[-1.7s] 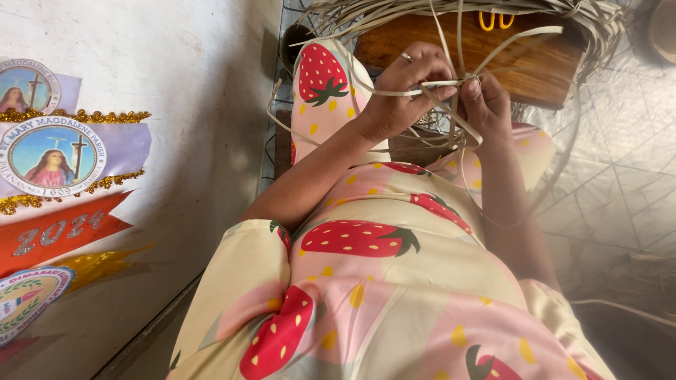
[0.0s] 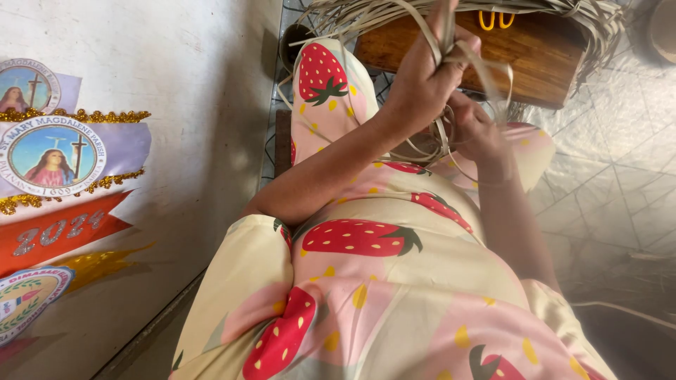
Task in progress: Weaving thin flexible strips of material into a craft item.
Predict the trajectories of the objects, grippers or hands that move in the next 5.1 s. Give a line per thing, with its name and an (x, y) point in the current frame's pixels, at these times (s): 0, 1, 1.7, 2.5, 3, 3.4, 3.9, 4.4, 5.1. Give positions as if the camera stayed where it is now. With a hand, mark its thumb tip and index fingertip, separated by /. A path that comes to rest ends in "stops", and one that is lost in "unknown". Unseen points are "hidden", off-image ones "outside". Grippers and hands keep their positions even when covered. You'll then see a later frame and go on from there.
partly woven bunch of palm strips: (448, 100) (486, 113) (474, 119) (452, 120) (459, 124) (437, 114) (440, 95) (410, 82) (405, 91)
left hand: (461, 63)/outside (512, 104)/(531, 28) (511, 95)/(524, 6) (420, 113)/(433, 98) (464, 130)/(481, 102) (468, 61)/(467, 66) (435, 101)/(427, 95) (396, 85)/(392, 87) (380, 93)/(378, 95)
right hand: (468, 110)/(424, 95) (466, 102)/(475, 90) (445, 142)/(444, 87) (442, 123)/(431, 116) (417, 144)/(422, 124) (414, 163)/(428, 141) (547, 84)/(552, 48) outside/(673, 91) (550, 157)/(592, 107)

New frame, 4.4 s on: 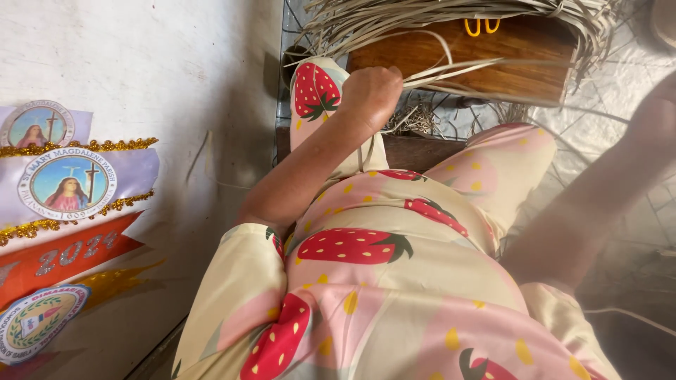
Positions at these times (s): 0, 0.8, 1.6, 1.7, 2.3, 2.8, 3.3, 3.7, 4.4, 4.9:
partly woven bunch of palm strips: (405, 83) (397, 94) (398, 107) (392, 117) (376, 123) (354, 129) (348, 130) (343, 135) (347, 142) (349, 142)
left hand: (390, 89)/(386, 91) (372, 99)/(371, 101) (252, 4)/(254, 12) (248, 20)/(250, 27) (251, 52)/(256, 30) (334, 124)/(338, 111) (343, 134)/(337, 124) (343, 140)/(339, 134) (340, 138)/(338, 128) (313, 86)/(300, 51)
right hand: outside (552, 148)/(592, 93) (413, 132)/(423, 133) (410, 138)/(423, 141) (389, 144)/(388, 160) (366, 145)/(381, 157) (363, 144)/(353, 135) (353, 135)/(355, 126) (355, 149)/(357, 139) (360, 153)/(357, 144)

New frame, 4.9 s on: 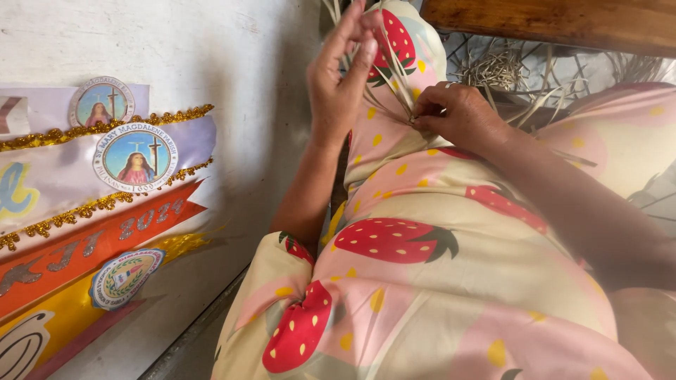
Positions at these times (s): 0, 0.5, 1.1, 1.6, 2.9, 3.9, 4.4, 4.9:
partly woven bunch of palm strips: (412, 114) (415, 110) (413, 113) (415, 107) (414, 117) (427, 113) (429, 122) (467, 128)
left hand: (375, 50)/(362, 9) (412, 114)/(408, 100) (409, 115)/(403, 108) (410, 115)/(405, 105) (410, 121)/(409, 115) (412, 123)/(420, 97) (422, 130)/(430, 109) (482, 96)/(502, 74)
right hand: (423, 125)/(421, 114) (428, 117)/(431, 106) (422, 118)/(423, 108) (419, 113)/(421, 106) (416, 138)/(423, 135) (425, 96)/(417, 91) outside outside

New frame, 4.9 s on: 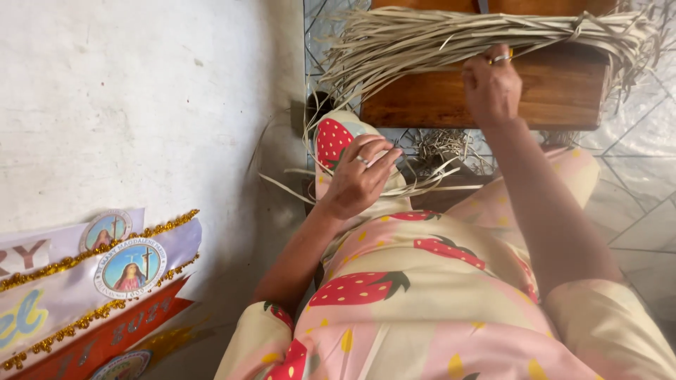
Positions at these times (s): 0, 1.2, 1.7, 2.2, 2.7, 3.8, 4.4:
partly woven bunch of palm strips: (375, 193) (354, 186) (354, 186) (354, 186) (354, 186) (354, 186) (361, 185)
single long palm strip: hidden (425, 97) (433, 88) (478, 125) (445, 113) (397, 146) (467, 158)
left hand: (393, 164)/(400, 148) (368, 115)/(377, 112) (329, 115)/(339, 100) (381, 145)/(375, 148) (285, 130)/(289, 125) (337, 128)/(339, 118) (372, 164)/(366, 161)
right hand: (470, 68)/(468, 67) (436, 101)/(428, 75) (537, 80)/(530, 67) (413, 131)/(412, 127) (579, 113)/(571, 117) (425, 157)/(426, 161) (400, 156)/(395, 154)

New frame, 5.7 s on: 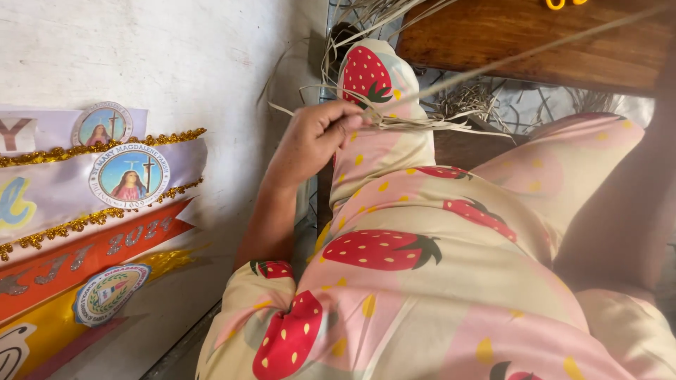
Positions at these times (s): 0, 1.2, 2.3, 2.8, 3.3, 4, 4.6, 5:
partly woven bunch of palm strips: (382, 122) (373, 123) (362, 121) (362, 125) (364, 126) (373, 128) stops
single long palm strip: (496, 65) (488, 90) (465, 108) (467, 110) (468, 108) (476, 115) stops
left hand: (359, 124)/(366, 118) (230, 119)/(228, 120) (356, 127)/(348, 126) (363, 137)/(365, 133) (363, 135)/(375, 130) (371, 128)/(373, 118) (351, 127)/(343, 92) (377, 132)/(369, 102)
right hand: (662, 33)/(636, 27) (428, 103)/(421, 98) (400, 118)/(397, 114) (398, 125)/(399, 121) (399, 127)/(400, 123) (409, 127)/(406, 122) stops

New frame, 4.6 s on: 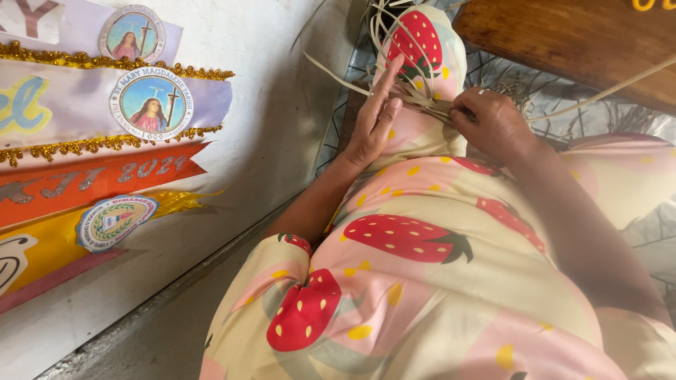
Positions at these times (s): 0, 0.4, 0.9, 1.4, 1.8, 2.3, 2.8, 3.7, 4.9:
single long palm strip: (539, 119) (536, 118) (544, 115) (544, 108) (541, 102) (560, 121) (545, 118) stops
left hand: (401, 102)/(400, 61) (423, 114)/(426, 79) (421, 100)/(421, 92) (421, 99)/(426, 93) (420, 111)/(425, 109) (414, 114)/(422, 110) (416, 119)/(424, 110) (411, 106)/(422, 106) (418, 111)/(422, 102)
right hand: (458, 117)/(457, 111) (459, 118)/(457, 111) (456, 112)/(459, 109) (454, 113)/(459, 108) (446, 119)/(445, 108) (435, 119)/(453, 125) (438, 115)/(453, 120) (439, 110)/(452, 114) (445, 111)/(449, 108)

